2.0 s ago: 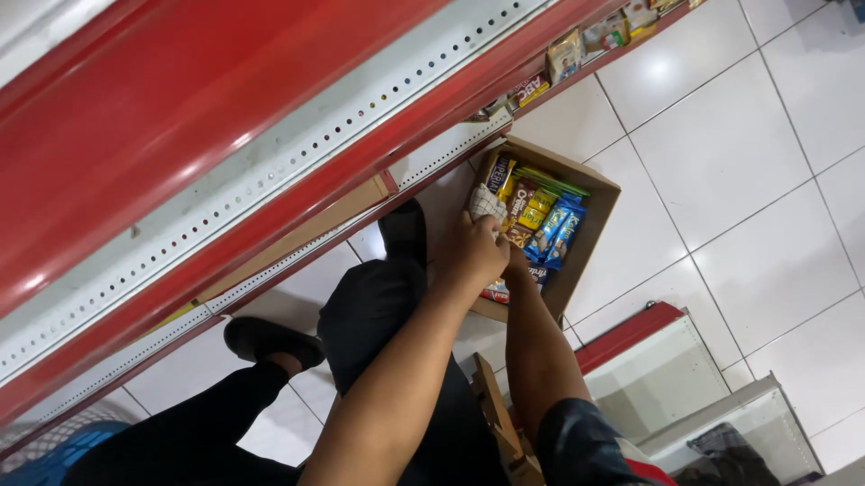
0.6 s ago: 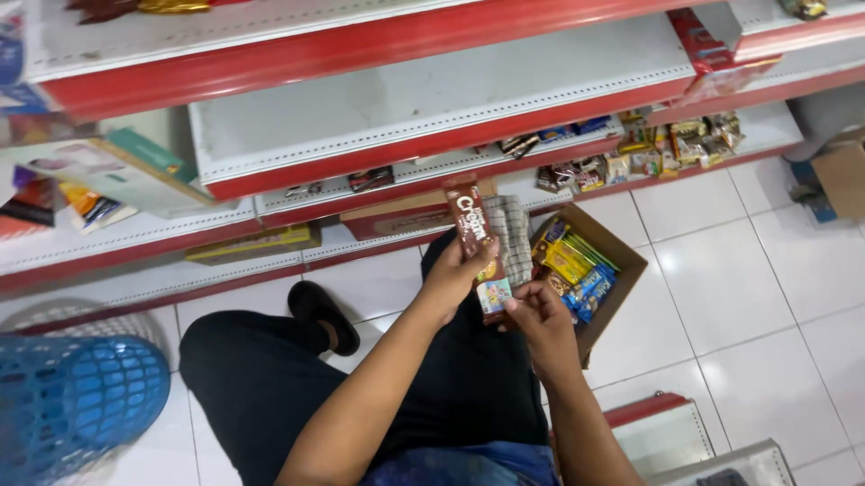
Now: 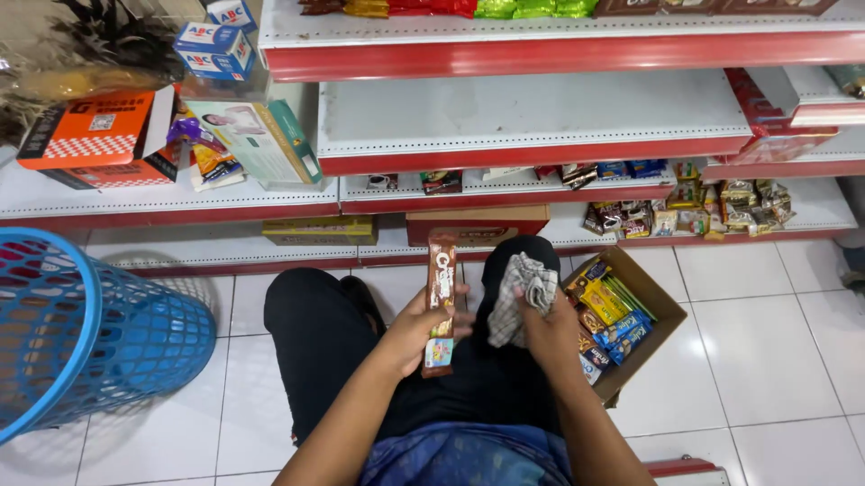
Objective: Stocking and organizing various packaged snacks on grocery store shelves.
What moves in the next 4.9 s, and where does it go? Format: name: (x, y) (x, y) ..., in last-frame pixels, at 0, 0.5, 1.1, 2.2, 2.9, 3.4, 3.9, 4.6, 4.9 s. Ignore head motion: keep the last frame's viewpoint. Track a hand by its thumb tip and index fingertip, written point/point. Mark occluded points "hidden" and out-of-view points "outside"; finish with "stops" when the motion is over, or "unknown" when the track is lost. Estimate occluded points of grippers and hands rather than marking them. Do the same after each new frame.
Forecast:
checkered cloth: (522, 296) (460, 328) (481, 277) (487, 319) (518, 258) (457, 120) (430, 109) (431, 105) (435, 112)
brown Cream biscuit pack: (441, 302) (463, 292) (470, 329) (463, 306) (361, 144) outside outside outside outside
left hand: (454, 305)/(462, 283) (408, 281)/(469, 280) (462, 301)/(474, 287) (446, 313)/(449, 317) (372, 198)/(366, 163) outside outside outside outside
right hand: (514, 293)/(513, 284) (479, 356)/(447, 315) (510, 297)/(486, 252) (490, 317)/(478, 297) (525, 242)/(516, 225) (474, 137)/(475, 101) (447, 118)/(454, 104) (439, 125)/(450, 106) (446, 133)/(457, 115)

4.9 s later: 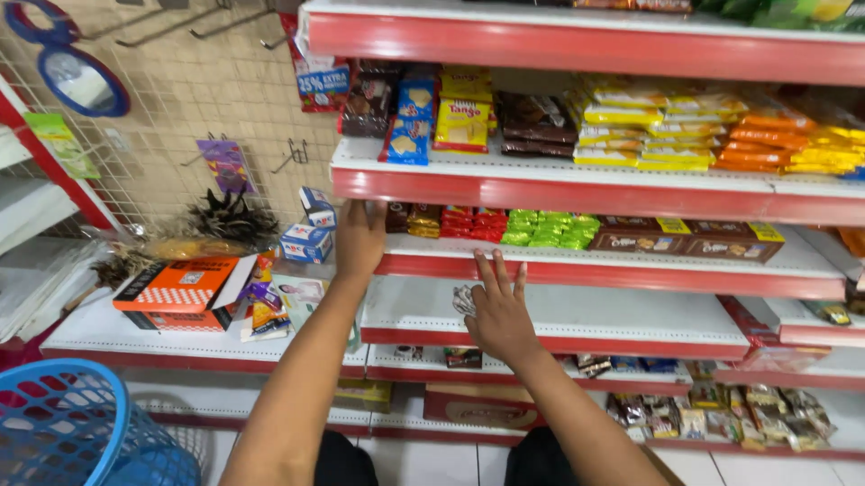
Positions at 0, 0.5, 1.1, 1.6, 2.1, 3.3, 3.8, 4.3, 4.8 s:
checkered cloth: (465, 300) (545, 466) outside outside hidden (546, 464) outside (503, 460) outside
blue Kalpa wafer pack: outside outside outside outside outside outside (459, 472) outside (450, 473)
left hand: (383, 201)/(369, 190) outside/(519, 459) (699, 484)/outside outside outside (504, 480)/outside (441, 431)/(483, 434) (461, 445)/(515, 473) (445, 427)/(473, 430)
right hand: (473, 316)/(482, 303) (545, 473)/(545, 457) outside outside outside outside/(552, 449) outside (529, 475)/(503, 434) outside

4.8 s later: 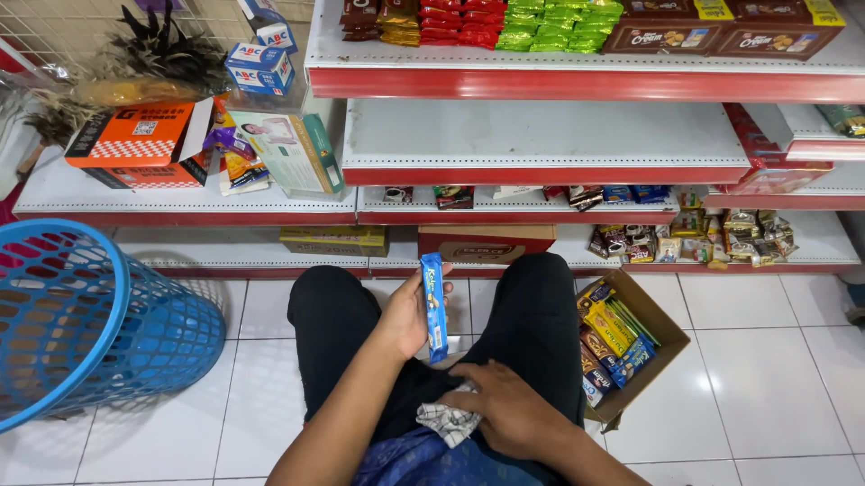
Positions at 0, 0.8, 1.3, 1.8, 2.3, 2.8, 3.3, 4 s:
checkered cloth: (450, 417) (448, 358) (433, 363) (459, 235) (405, 120) (404, 108) (397, 107) (407, 114)
blue Kalpa wafer pack: (434, 306) (426, 270) (426, 286) (441, 209) (302, 48) (313, 10) (317, 4) (333, 20)
left hand: (421, 265)/(451, 266) (402, 249)/(408, 242) (412, 252)/(447, 253) (420, 270)/(423, 235) (302, 78)/(301, 78) (319, 16)/(302, 10) (320, 0)/outside (301, 22)/(271, 9)
right hand: (486, 417)/(442, 401) (466, 369)/(434, 338) (475, 359)/(432, 351) (468, 235)/(454, 222) (429, 140)/(411, 102) (442, 120)/(421, 101) (433, 121)/(414, 104) (445, 127)/(418, 102)

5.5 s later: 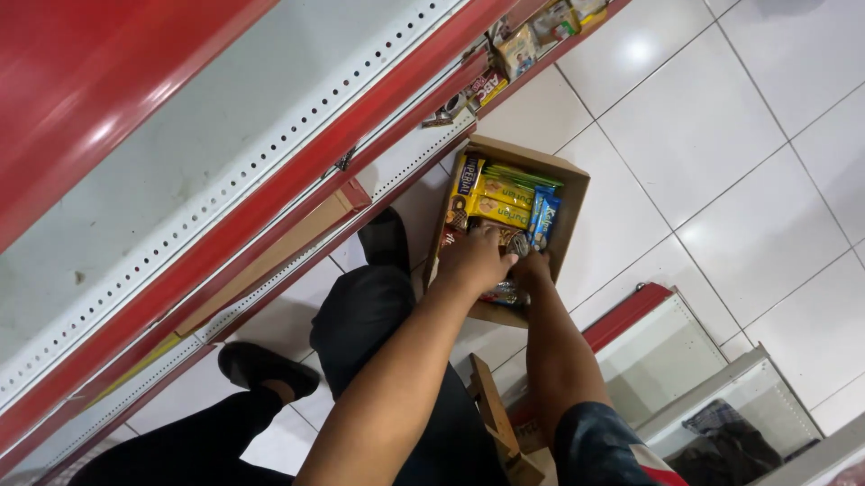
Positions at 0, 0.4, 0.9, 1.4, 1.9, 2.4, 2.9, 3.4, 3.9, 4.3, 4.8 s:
checkered cloth: (518, 247) (527, 241) (462, 298) (421, 402) outside outside outside outside outside outside outside
blue Kalpa wafer pack: (543, 219) (543, 219) (470, 231) (302, 385) outside outside outside outside outside outside outside
left hand: (515, 258)/(492, 233) (514, 246)/(492, 222) (490, 235)/(465, 215) (313, 368)/(314, 340) outside/(306, 451) (177, 477)/(193, 431) (153, 479)/(217, 434) outside/(271, 474) outside outside outside
right hand: (510, 263)/(527, 252) (513, 252)/(524, 261) (467, 312)/(476, 271) (419, 422)/(407, 382) outside outside outside outside outside outside outside

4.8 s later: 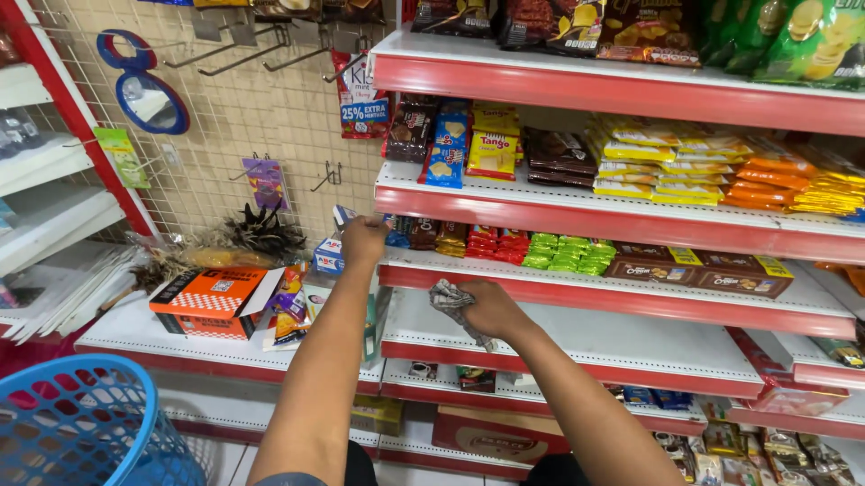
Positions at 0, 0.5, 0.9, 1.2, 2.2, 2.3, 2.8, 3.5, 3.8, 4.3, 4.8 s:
checkered cloth: (457, 306) (458, 306) (461, 304) (482, 289) outside outside outside outside outside outside outside
blue Kalpa wafer pack: (392, 223) (396, 227) (399, 227) (409, 243) stops
left hand: (390, 223)/(380, 225) (400, 221)/(388, 224) (391, 213)/(382, 218) (403, 259)/(400, 249) outside outside outside outside outside outside outside
right hand: (470, 309)/(458, 285) (466, 308)/(457, 295) (472, 305)/(461, 294) (494, 307)/(492, 287) outside outside outside outside outside outside outside

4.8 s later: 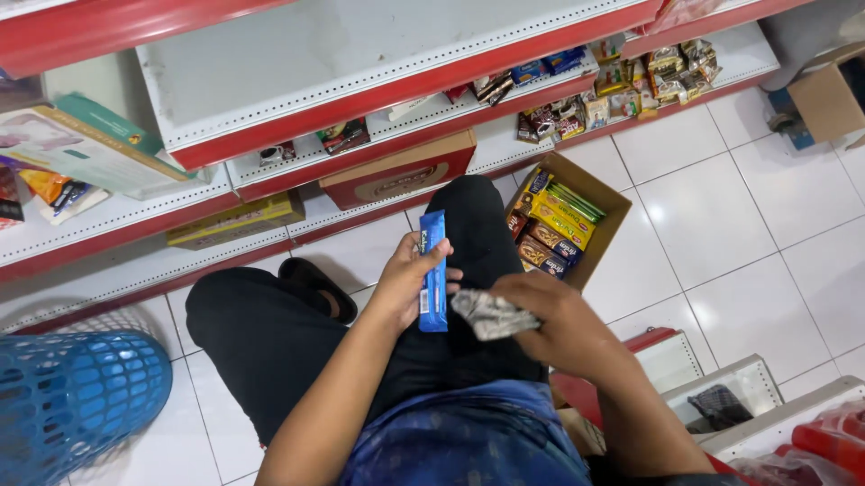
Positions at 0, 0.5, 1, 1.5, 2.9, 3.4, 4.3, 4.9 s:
checkered cloth: (492, 315) (426, 315) (440, 309) (440, 291) (285, 46) (301, 56) (342, 79) (520, 218)
blue Kalpa wafer pack: (432, 271) (427, 273) (440, 271) (421, 274) outside outside outside hidden
left hand: (442, 240)/(439, 237) (395, 239)/(439, 258) (410, 258)/(435, 257) (390, 275)/(402, 339) outside outside outside (520, 273)/(496, 222)
right hand: (512, 337)/(481, 303) (459, 319)/(424, 299) (465, 314)/(432, 297) (447, 291)/(423, 274) (311, 54)/(269, 13) (326, 59)/(283, 29) (362, 79)/(323, 41) (506, 231)/(491, 219)

